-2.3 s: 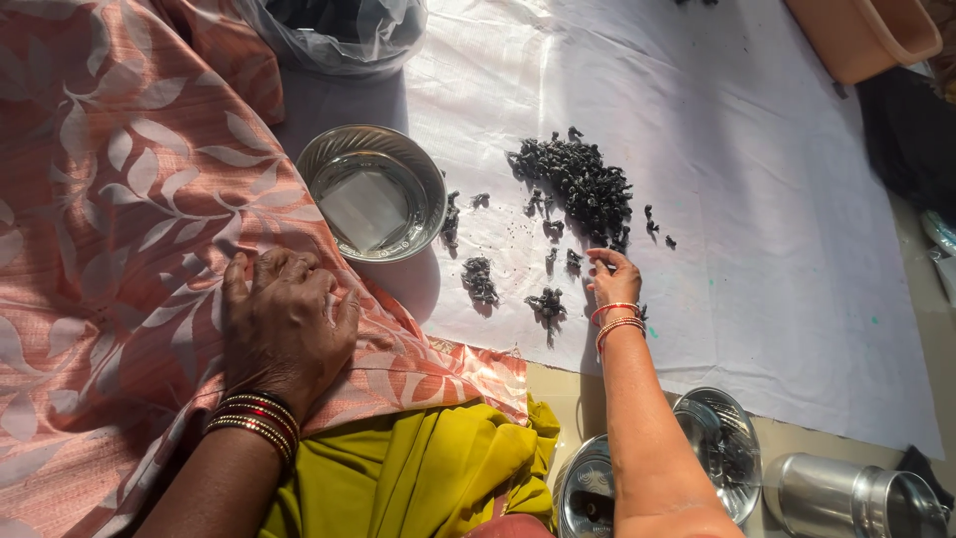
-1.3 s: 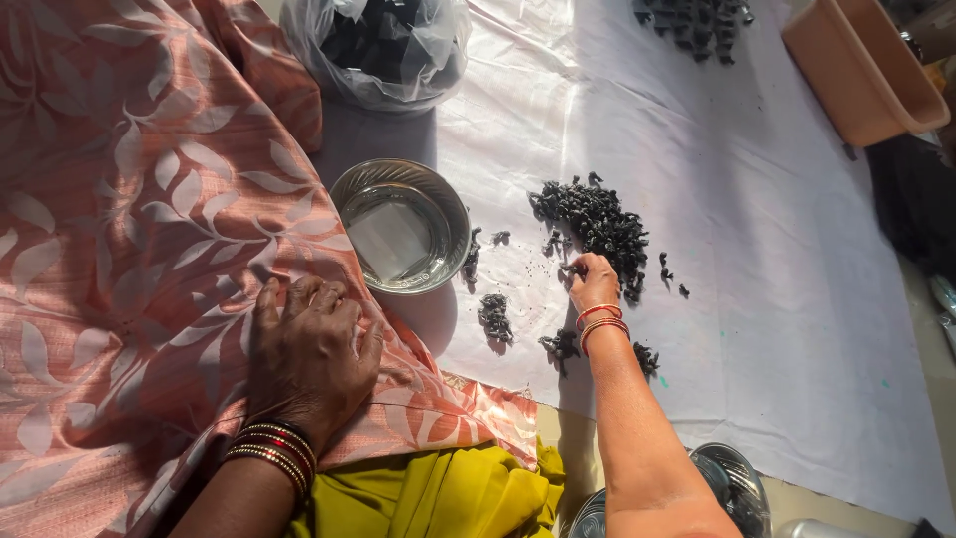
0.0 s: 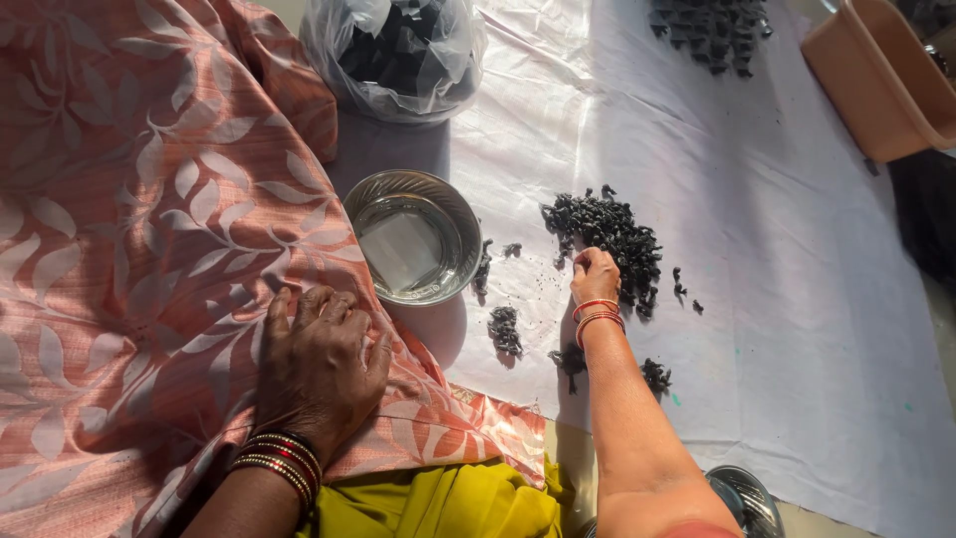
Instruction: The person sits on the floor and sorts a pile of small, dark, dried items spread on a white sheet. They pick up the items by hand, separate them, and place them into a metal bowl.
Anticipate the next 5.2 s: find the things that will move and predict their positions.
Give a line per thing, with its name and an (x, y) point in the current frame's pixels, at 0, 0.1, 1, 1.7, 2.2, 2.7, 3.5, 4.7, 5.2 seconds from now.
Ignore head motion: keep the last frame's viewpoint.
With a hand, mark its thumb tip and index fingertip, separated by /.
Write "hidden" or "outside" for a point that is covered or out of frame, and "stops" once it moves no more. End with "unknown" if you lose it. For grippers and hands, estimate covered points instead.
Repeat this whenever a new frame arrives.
right hand: (577, 265)/(580, 258) (584, 261)/(587, 256) (603, 296)/(604, 294) (586, 271)/(589, 262) (604, 296)/(603, 294) (576, 253)/(591, 252) (639, 262)/(640, 258) (576, 308)/(589, 290) (587, 315)/(592, 307)

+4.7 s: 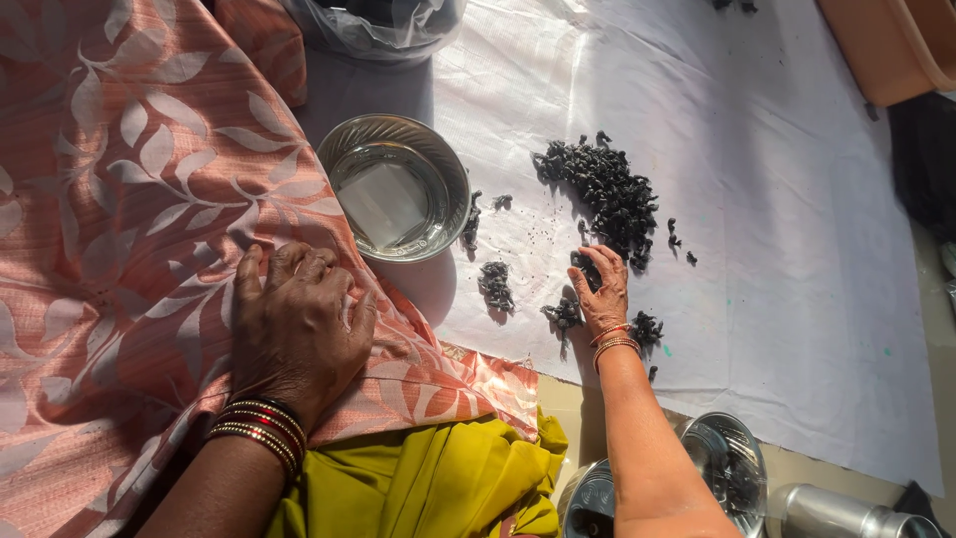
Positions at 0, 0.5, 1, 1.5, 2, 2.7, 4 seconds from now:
small bunch of dark dried pieces: (587, 269) (593, 277) (593, 278) (589, 280) (592, 280) (606, 322) (628, 303)
right hand: (570, 269)/(583, 250) (581, 276)/(586, 267) (605, 277)/(614, 256) (627, 306)/(643, 284) (589, 280)/(597, 259) (626, 325)/(632, 312) (639, 301)/(637, 297)

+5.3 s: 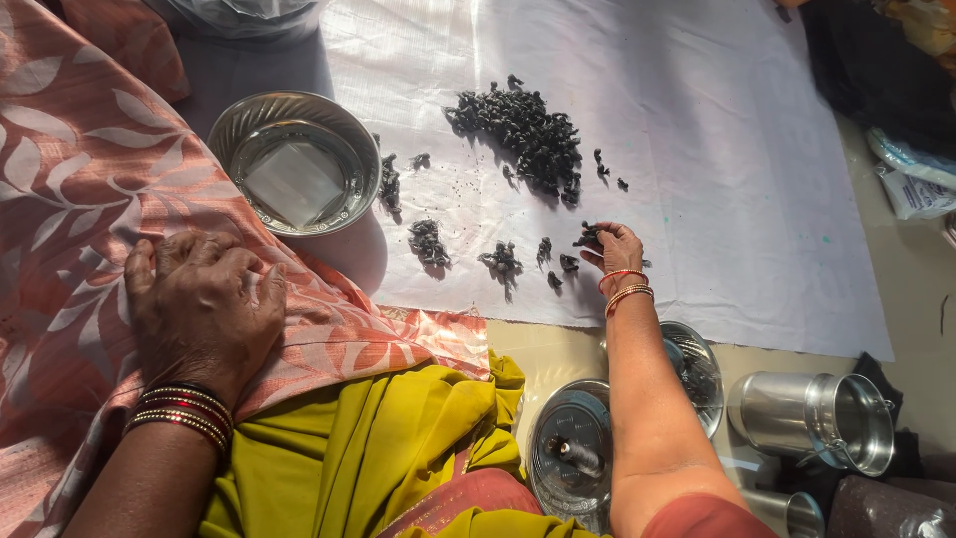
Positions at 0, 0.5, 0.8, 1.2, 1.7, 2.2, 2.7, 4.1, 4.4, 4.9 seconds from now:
pink leaf-patterned cloth: (75, 217) (75, 217) (75, 217) (75, 217) (75, 217) (75, 217) (75, 217) outside outside outside
small bunch of dark dried pieces: (592, 236) (583, 240) (488, 285) (466, 306) (417, 361) (371, 349) (385, 343) hidden hidden hidden
left hand: (275, 272)/(250, 267) (280, 271)/(256, 268) (395, 310)/(386, 271) (418, 334)/(424, 325) (408, 339)/(415, 330) (374, 326)/(385, 319) (384, 330)/(393, 315) (392, 449)/(414, 439) (391, 446)/(416, 433) (390, 441)/(426, 423)
right hand: (599, 229)/(597, 225) (586, 231)/(581, 224) (510, 263)/(496, 258) (479, 289)/(461, 283) (425, 337)/(408, 323) (460, 301)/(446, 300) (423, 377)/(416, 369) (463, 354)/(446, 331) (436, 362)/(437, 359) (415, 376)/(403, 357)

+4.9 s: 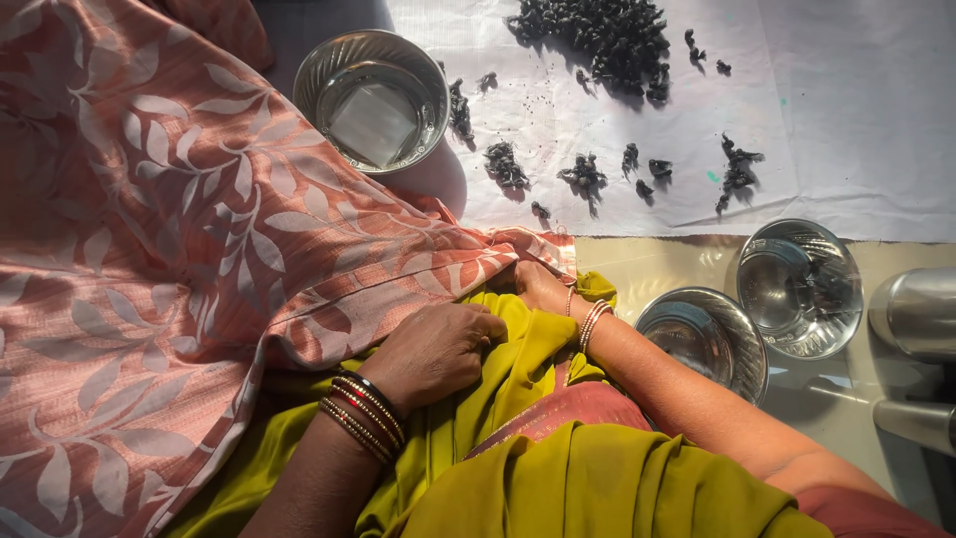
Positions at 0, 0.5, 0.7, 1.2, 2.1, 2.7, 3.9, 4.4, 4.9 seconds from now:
pink leaf-patterned cloth: (152, 239) (164, 230) (167, 222) (182, 214) (191, 211) (171, 199) (89, 264) stops
small bunch of dark dried pieces: hidden hidden hidden hidden hidden hidden (399, 300) (404, 310) (408, 319)
left hand: (467, 358)/(498, 342) (466, 361)/(492, 346) (466, 355)/(499, 340) (467, 353)/(493, 347) (482, 355)/(501, 346) (408, 278)/(407, 240) (355, 254)/(409, 255) (383, 244)/(421, 245) (393, 257)/(414, 282)
right hand: (495, 308)/(483, 292) (553, 224)/(539, 219) (550, 236)/(546, 238) (551, 321)/(554, 302) (442, 178)/(440, 158) (550, 267)/(550, 262) (449, 211)/(439, 204) (391, 278)/(366, 254) (675, 168)/(667, 168)

